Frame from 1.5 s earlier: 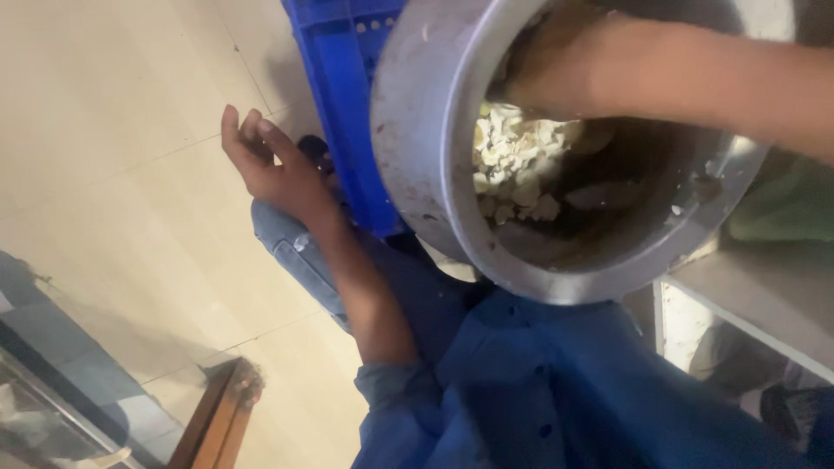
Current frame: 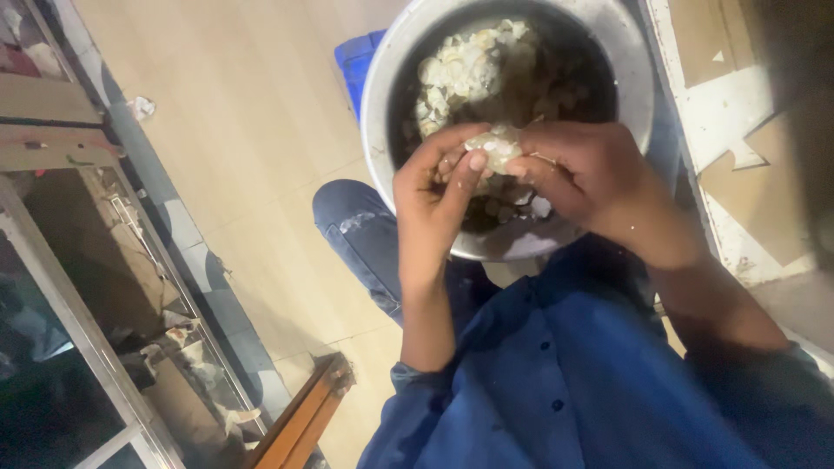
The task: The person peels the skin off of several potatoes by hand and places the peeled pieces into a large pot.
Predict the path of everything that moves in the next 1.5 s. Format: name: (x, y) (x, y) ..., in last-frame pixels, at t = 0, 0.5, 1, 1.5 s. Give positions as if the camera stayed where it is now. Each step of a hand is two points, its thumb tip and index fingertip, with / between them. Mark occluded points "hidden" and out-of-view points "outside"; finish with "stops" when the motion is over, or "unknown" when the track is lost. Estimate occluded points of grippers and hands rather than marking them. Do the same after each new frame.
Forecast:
small pale potato: (495, 147) (479, 140) (490, 145) (519, 165)
left hand: (480, 155)/(481, 132) (483, 163)/(469, 126) (484, 164)/(470, 127) (513, 180)/(501, 143)
right hand: (514, 166)/(510, 147) (567, 129)/(574, 117) (495, 156)/(502, 126) (538, 144)/(525, 140)

